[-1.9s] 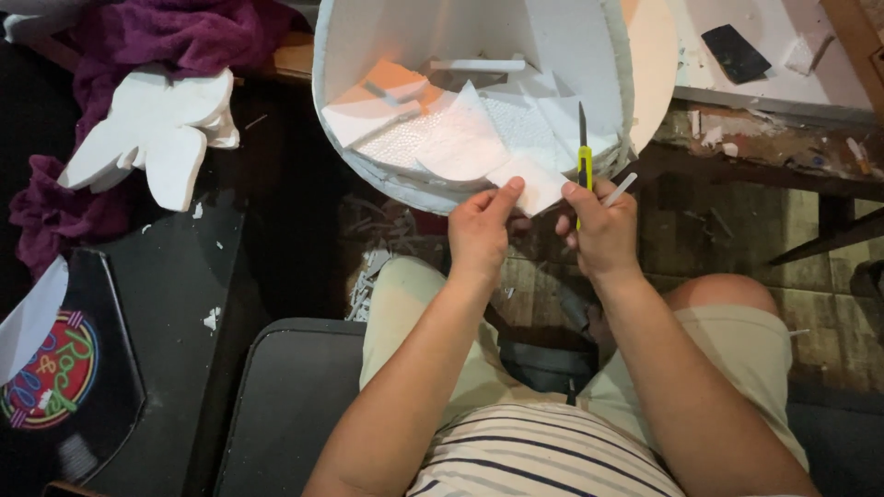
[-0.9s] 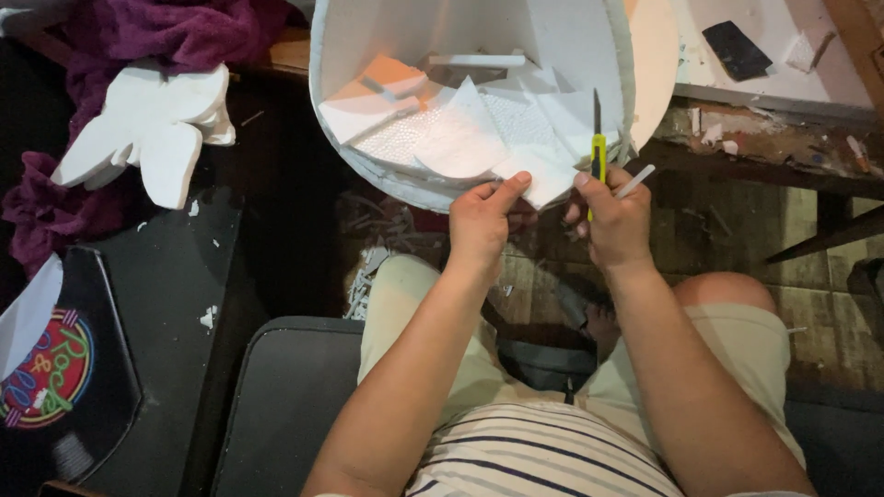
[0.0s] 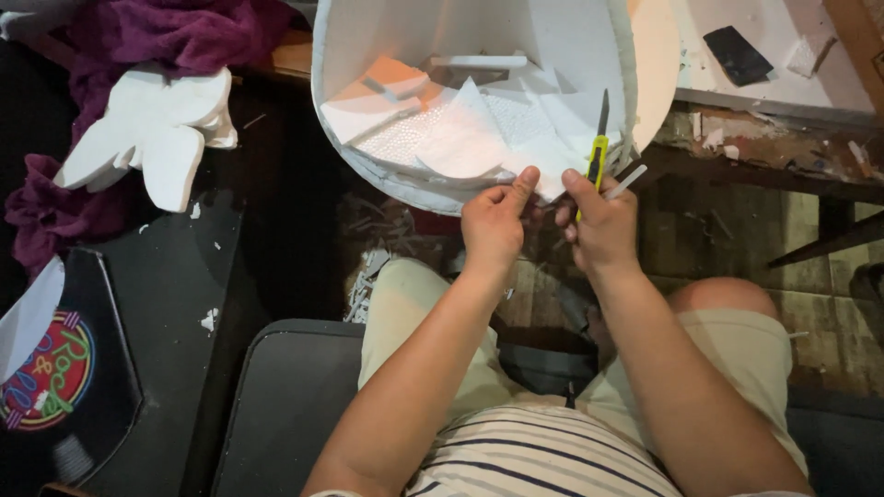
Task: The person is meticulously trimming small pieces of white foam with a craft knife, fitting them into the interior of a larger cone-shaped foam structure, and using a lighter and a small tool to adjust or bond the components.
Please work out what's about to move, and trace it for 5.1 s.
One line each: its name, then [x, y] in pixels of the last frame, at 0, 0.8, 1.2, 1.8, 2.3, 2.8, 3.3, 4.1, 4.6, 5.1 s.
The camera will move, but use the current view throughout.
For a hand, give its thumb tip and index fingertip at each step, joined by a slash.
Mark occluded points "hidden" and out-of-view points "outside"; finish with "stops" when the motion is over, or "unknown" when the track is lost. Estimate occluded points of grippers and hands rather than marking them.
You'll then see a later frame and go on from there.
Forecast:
yellow craft knife: [598, 153] [600, 159] [609, 159] [598, 165] [585, 157] [612, 154] [611, 152] [622, 150] [541, 156] [433, 94]
translucent white glue stick: [613, 192] [617, 195] [622, 198] [607, 204] [595, 196] [620, 198] [621, 196] [632, 198] [554, 184] [565, 163]
small square white foam piece: [548, 168] [551, 172] [554, 170] [545, 163] [542, 155] [538, 144] [540, 145] [544, 147] [520, 119] [520, 119]
left hand: [532, 173]/[530, 204] [522, 185]/[518, 151] [527, 176]/[519, 161] [515, 178]/[517, 149] [528, 191]/[516, 131] [519, 183]/[507, 117] [525, 184]/[509, 124] [529, 189]/[512, 114] [541, 158]/[529, 160] [434, 86]/[432, 88]
right hand: [566, 169]/[568, 191] [571, 180]/[576, 196] [576, 178]/[578, 196] [565, 175]/[566, 196] [555, 168]/[553, 188] [578, 168]/[581, 175] [584, 172]/[579, 161] [595, 168]/[586, 156] [524, 177]/[507, 202] [549, 204]/[525, 143]

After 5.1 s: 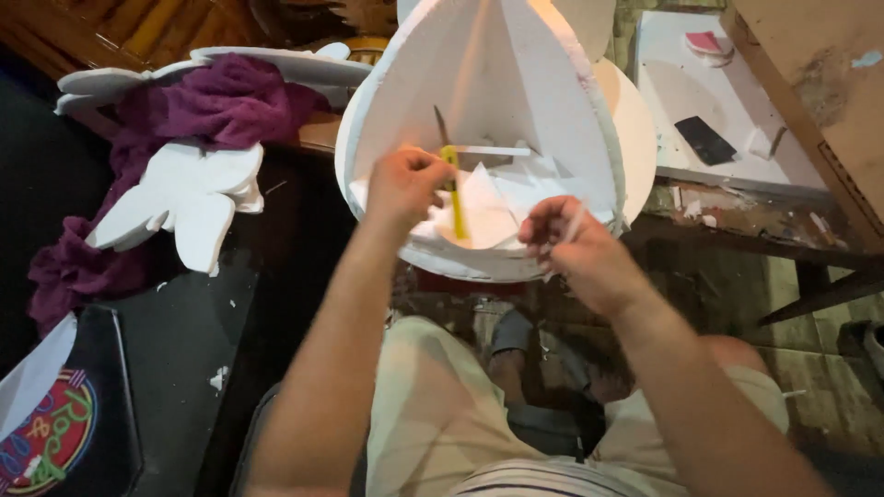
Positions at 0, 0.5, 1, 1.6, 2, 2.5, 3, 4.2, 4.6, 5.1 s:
yellow craft knife: [450, 174] [410, 189] [409, 163] [410, 163] [405, 156] [405, 155] [399, 168] stops
translucent white glue stick: [568, 235] [627, 60] outside outside outside outside outside outside outside outside
left hand: [453, 169]/[450, 169] [413, 176]/[406, 178] [399, 181]/[396, 176] [398, 184]/[401, 170] [397, 175]/[399, 166] [413, 188]/[396, 155] [444, 285]/[444, 272] [496, 261]/[480, 218] stops
right hand: [555, 269]/[532, 217] [619, 105]/[609, 73] outside outside outside outside outside outside outside outside

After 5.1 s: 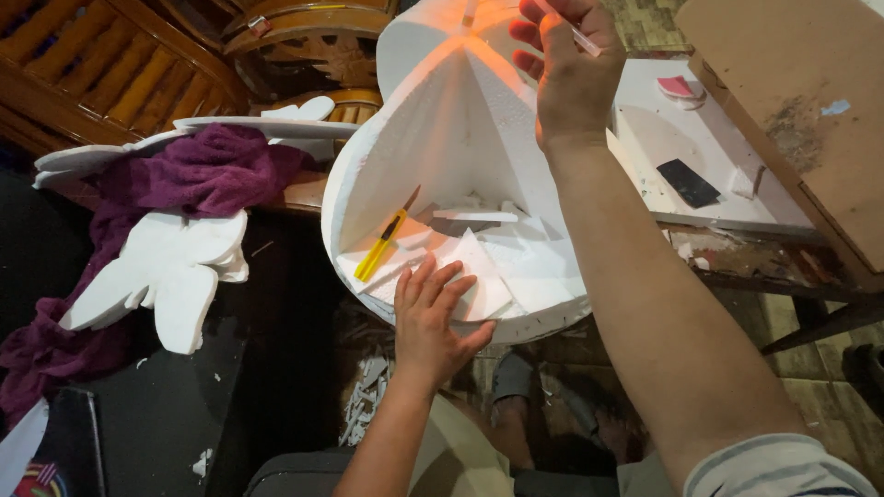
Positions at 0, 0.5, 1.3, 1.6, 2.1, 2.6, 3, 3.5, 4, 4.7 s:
right hand: [545, 13]/[541, 2] [549, 27]/[539, 4] [547, 18]/[539, 5] [547, 15]/[539, 4] [552, 17]/[541, 1] [548, 29]/[538, 11] [552, 37]/[538, 4] [550, 38]/[535, 11] [547, 39]/[530, 15] [549, 37]/[531, 24]

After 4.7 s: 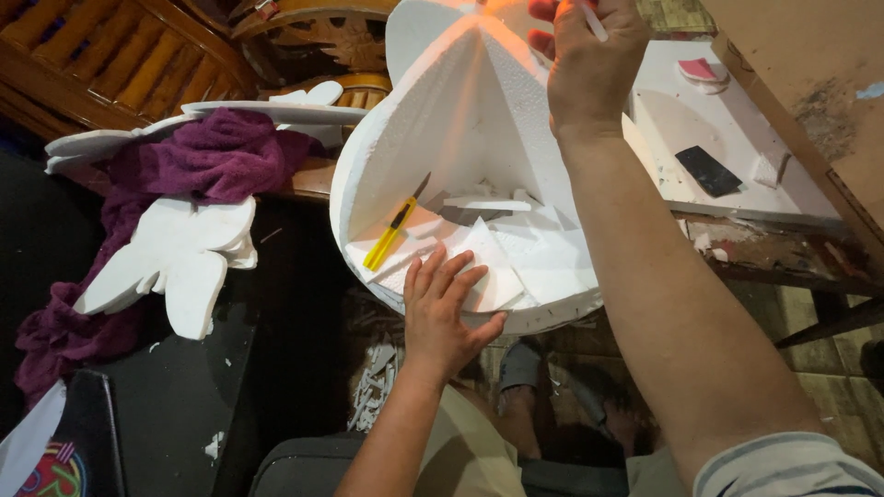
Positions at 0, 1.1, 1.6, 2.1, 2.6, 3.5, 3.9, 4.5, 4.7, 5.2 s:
translucent white glue stick: [586, 10] [600, 6] [595, 16] [599, 6] [657, 1] [737, 317] [654, 254] [660, 274] [659, 278] [672, 288]
small square white foam piece: [541, 271] [541, 271] [541, 271] [541, 271] [541, 271] [541, 271] [541, 271] [567, 266] stops
left hand: [502, 313]/[483, 273] [502, 314]/[483, 273] [501, 313]/[482, 274] [499, 315]/[482, 273] [497, 318]/[479, 273] [497, 320]/[480, 277] [498, 321]/[483, 270] [548, 305]/[531, 254] stops
right hand: [569, 12]/outside outside outside outside [727, 4]/[680, 26] [758, 316]/[747, 295] [671, 257]/[665, 253] [668, 281]/[667, 271] [670, 280]/[668, 275] [679, 296]/[675, 281]

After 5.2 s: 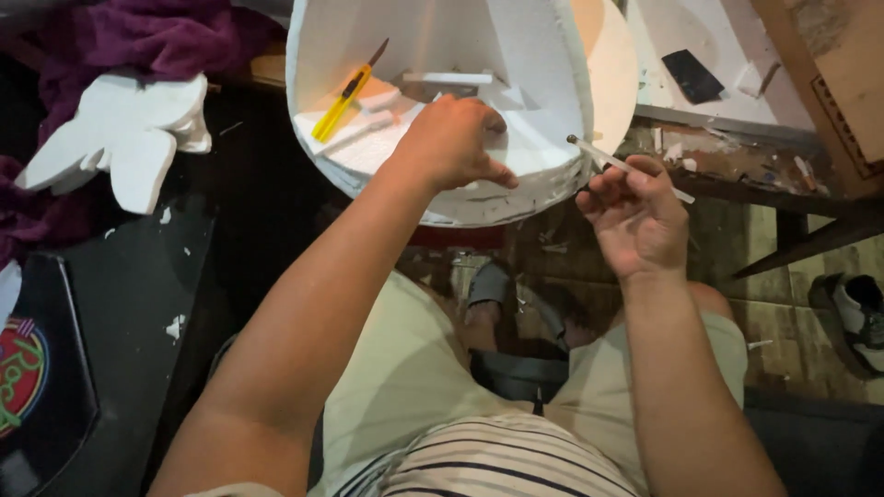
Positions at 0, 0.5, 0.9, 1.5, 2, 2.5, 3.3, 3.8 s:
translucent white glue stick: [631, 170] [609, 175] [632, 182] [618, 180] [613, 183] [611, 185] [598, 189] [615, 183]
left hand: [508, 186]/[497, 133] [507, 177]/[498, 128] [510, 177]/[499, 140] [505, 188]/[503, 139] [505, 189]/[502, 140] [502, 190]/[499, 135] [489, 166]/[502, 139] [499, 172]/[498, 131]
right hand: [637, 178]/[635, 162] [604, 182]/[611, 173] [635, 179]/[628, 179] [622, 179]/[618, 178] [611, 184]/[613, 178] [611, 186]/[613, 180] [595, 189]/[595, 184] [617, 183]/[617, 179]

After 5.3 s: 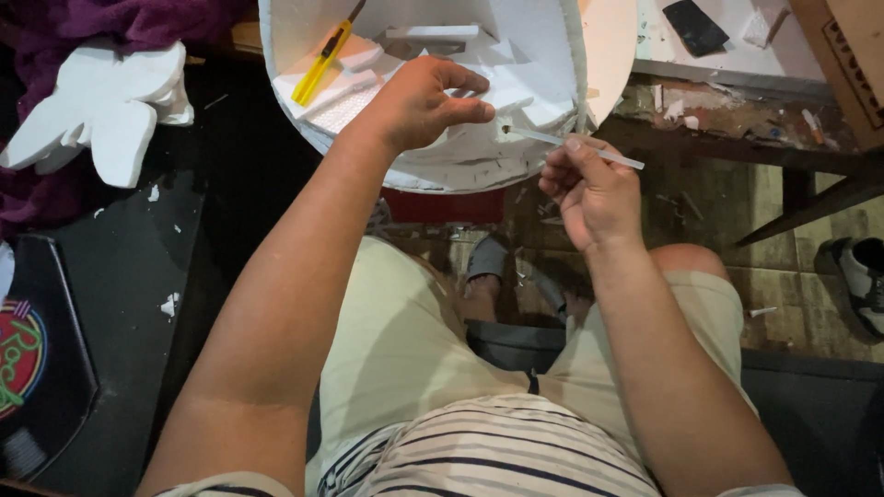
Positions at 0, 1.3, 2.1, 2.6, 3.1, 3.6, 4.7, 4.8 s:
translucent white glue stick: [573, 146] [566, 151] [577, 147] [551, 158] [555, 160] [543, 169] [551, 148] [567, 138]
right hand: [571, 143]/[567, 146] [561, 143]/[557, 153] [566, 141]/[569, 132] [544, 161]/[541, 139] [544, 157]/[549, 143] [529, 157]/[523, 148] [529, 136]/[522, 148] [547, 124]/[537, 130]

